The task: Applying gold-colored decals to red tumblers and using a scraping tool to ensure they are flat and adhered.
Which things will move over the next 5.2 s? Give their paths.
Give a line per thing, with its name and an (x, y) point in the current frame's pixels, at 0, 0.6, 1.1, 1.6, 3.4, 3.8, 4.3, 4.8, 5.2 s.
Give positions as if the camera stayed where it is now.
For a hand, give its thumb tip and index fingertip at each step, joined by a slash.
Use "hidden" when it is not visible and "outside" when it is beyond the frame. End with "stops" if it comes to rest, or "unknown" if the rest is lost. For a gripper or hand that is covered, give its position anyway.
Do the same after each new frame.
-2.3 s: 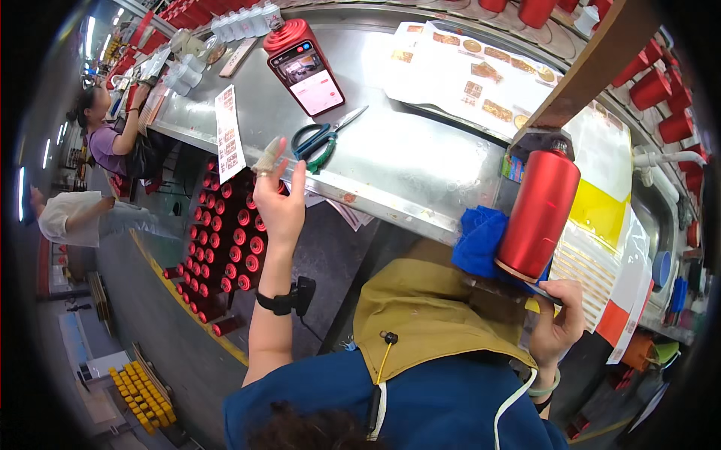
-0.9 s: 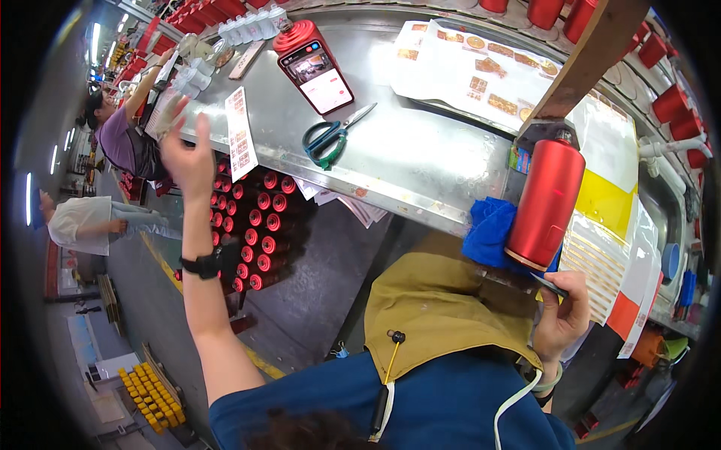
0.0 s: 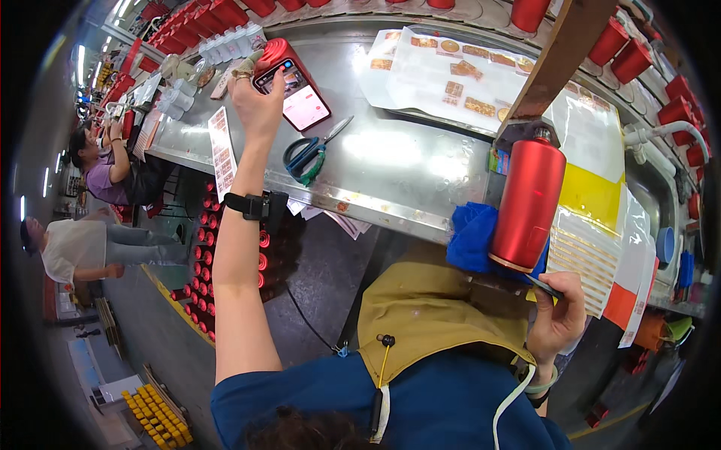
dark flat scraper: (544, 286) (539, 286) (537, 288) (535, 289) (535, 290) (537, 293) (555, 289) (562, 291) (555, 291)
left hand: (280, 73)/(264, 56) (281, 71)/(264, 56) (281, 71)/(264, 56) (281, 70)/(263, 56) (316, 115)/(281, 108) (307, 122)/(261, 113) (444, 239)/(403, 153) (324, 122)/(261, 113) (310, 118)/(252, 116)
right hand: (534, 288)/(547, 282) (531, 288)/(543, 282) (528, 289)/(540, 284) (526, 290)/(539, 284) (526, 289)/(538, 285) (529, 291)/(540, 287) (546, 289)/(558, 285) (553, 290)/(566, 285) (546, 290)/(559, 284)

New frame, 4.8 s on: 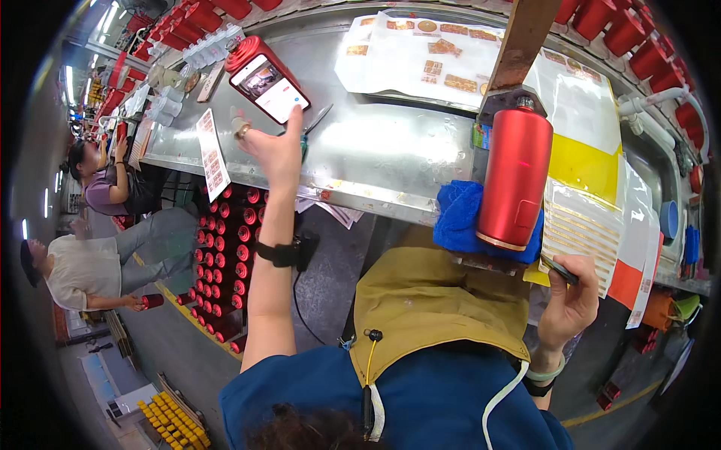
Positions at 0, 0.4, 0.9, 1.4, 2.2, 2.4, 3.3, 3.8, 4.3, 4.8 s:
dark flat scraper: (559, 269) (551, 270) (550, 267) (555, 271) (511, 253) (502, 251) (522, 255) stops
left hand: (302, 113)/(240, 111) (291, 111)/(235, 115) (295, 107)/(239, 109) (277, 117)/(223, 121) (501, 237)/(496, 164) (498, 231)/(506, 167) (506, 242)/(501, 173) (498, 240)/(497, 177) (499, 237)/(498, 177) (502, 239)/(506, 178)
right hand: (550, 268)/(563, 263) (542, 269)/(555, 262) (540, 268)/(552, 261) (545, 270)/(557, 264) (522, 275)/(522, 258) (514, 281)/(513, 259) (535, 273)/(526, 260) stops

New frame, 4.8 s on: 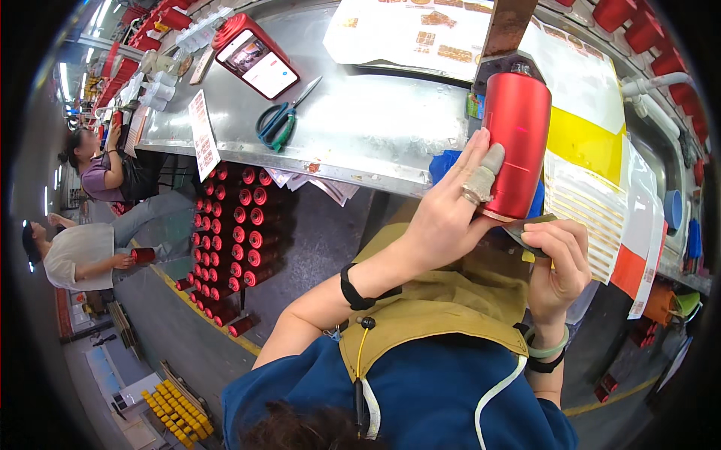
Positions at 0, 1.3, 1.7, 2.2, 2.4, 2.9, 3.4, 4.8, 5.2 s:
dark flat scraper: (524, 232) (512, 225) (509, 227) (496, 242) (507, 229) (497, 249) (510, 226) stops
left hand: (499, 212)/(501, 145) (483, 208)/(486, 142) (489, 199)/(501, 143) (480, 202)/(478, 139) (476, 203)/(479, 145) (488, 209)/(490, 141) (481, 212)/(472, 142) (476, 202)/(473, 144) (480, 207)/(472, 144)
right hand: (534, 249)/(527, 236) (525, 241)/(521, 231) (523, 243)/(519, 232) (517, 253)/(509, 243) (527, 245)/(523, 232) (519, 258)/(511, 250) (524, 242)/(519, 233) (529, 241)/(524, 231) (526, 244)/(519, 235)

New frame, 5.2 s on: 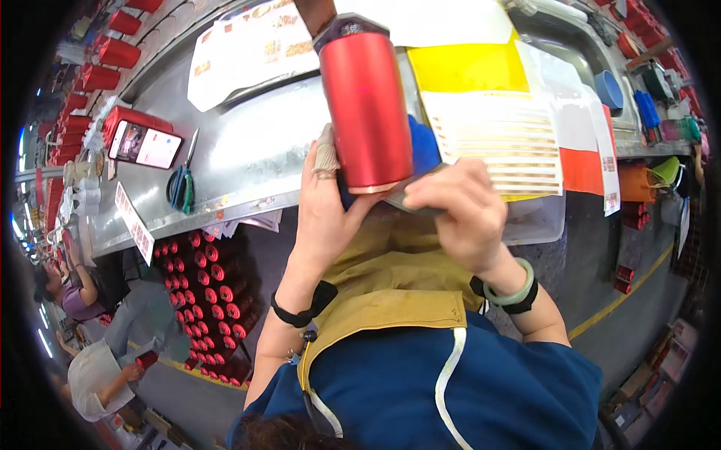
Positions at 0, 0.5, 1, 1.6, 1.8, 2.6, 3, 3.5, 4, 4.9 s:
red tumbler with gold rim: (366, 110) (369, 111) (368, 108) (360, 110) (365, 112) (367, 112) (360, 117) (393, 86) (419, 51) (430, 42)
dark flat scraper: (406, 196) (490, 184) (521, 118) hidden hidden hidden (468, 159) hidden hidden hidden
left hand: (376, 185)/(338, 131) (386, 182)/(330, 108) (400, 189)/(340, 103) (404, 194)/(323, 102) (404, 194)/(325, 99) (406, 191)/(335, 105) (371, 213)/(326, 149) (275, 243)/(269, 234) (232, 203)/(230, 199) (238, 157)/(240, 164)
right hand: (433, 202)/(415, 198) (471, 188)/(475, 160) (495, 109)/(504, 106) (426, 37)/(419, 34) (461, 78)/(457, 78) (569, 121)/(566, 102) (433, 206)/(453, 85) (431, 138)/(434, 66) (460, 111)/(457, 38) (461, 112)/(462, 32)

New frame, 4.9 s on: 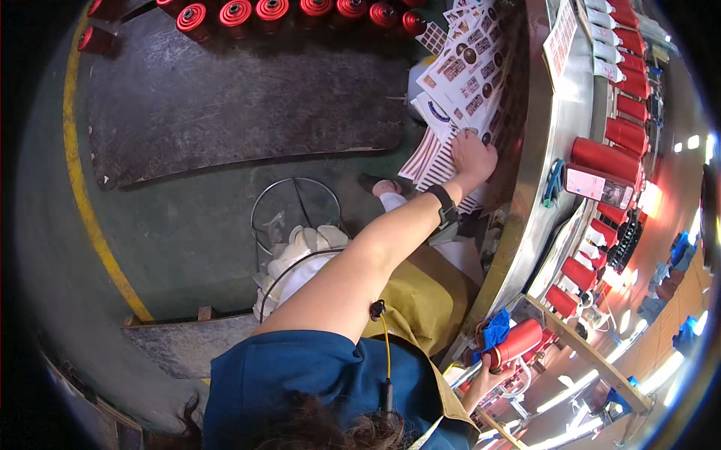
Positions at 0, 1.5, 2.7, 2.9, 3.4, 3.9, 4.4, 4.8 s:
stack of gold decal sheets: hidden hidden hidden hidden (488, 59) (480, 50) (472, 41) (444, 92)
left hand: (486, 148)/(472, 135) (489, 156)/(487, 158) (499, 104)/(499, 98) (498, 120)/(500, 118) (493, 96)/(488, 95) (487, 73)/(473, 74) (481, 58)/(474, 58) (416, 73)/(409, 60)
right hand: (486, 355)/(516, 355) (475, 225)/(464, 219) (482, 183)/(474, 164) (459, 216)/(451, 208) (487, 187)/(483, 174) (484, 160)/(474, 150) (482, 143)/(468, 134) (470, 150)/(456, 139)

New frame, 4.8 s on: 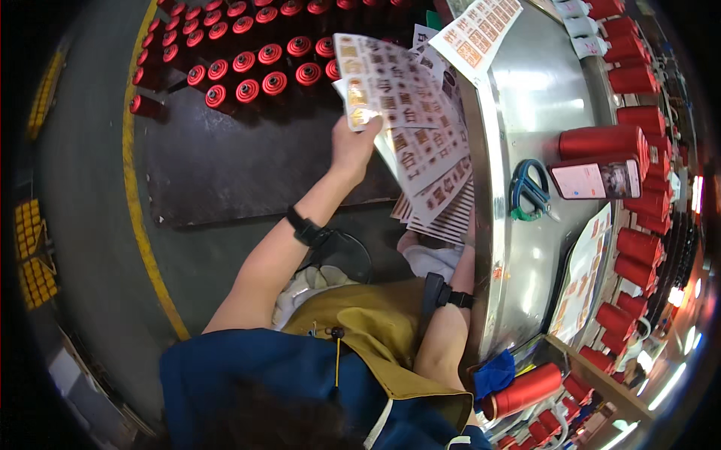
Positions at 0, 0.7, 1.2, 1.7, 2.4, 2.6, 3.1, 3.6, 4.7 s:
dark flat scraper: hidden (435, 247) (456, 323) (483, 365) (464, 400) (455, 400) (448, 386) (433, 407) (457, 449)
stack of gold decal sheets: (406, 129) (336, 206) (376, 288) (409, 335) (439, 355) (441, 351) (435, 337) (441, 297) outside
single gold decal sheet: hidden hidden hidden hidden hidden hidden hidden (382, 373) (511, 409)
left hand: (378, 118)/(373, 108) (272, 170)/(280, 145) (315, 265)/(333, 227) (331, 330)/(367, 290) (346, 342)/(381, 297) (342, 343)/(382, 297) (343, 345)/(383, 289) (327, 302)/(394, 270) outside
right hand: (479, 185)/(465, 177) (466, 219)/(436, 196) (429, 312)/(465, 287) (461, 351)/(489, 345) (466, 384)/(482, 378) (452, 384)/(471, 377) (435, 372)/(452, 368) (419, 397)/(429, 390) (486, 447)/(495, 440)

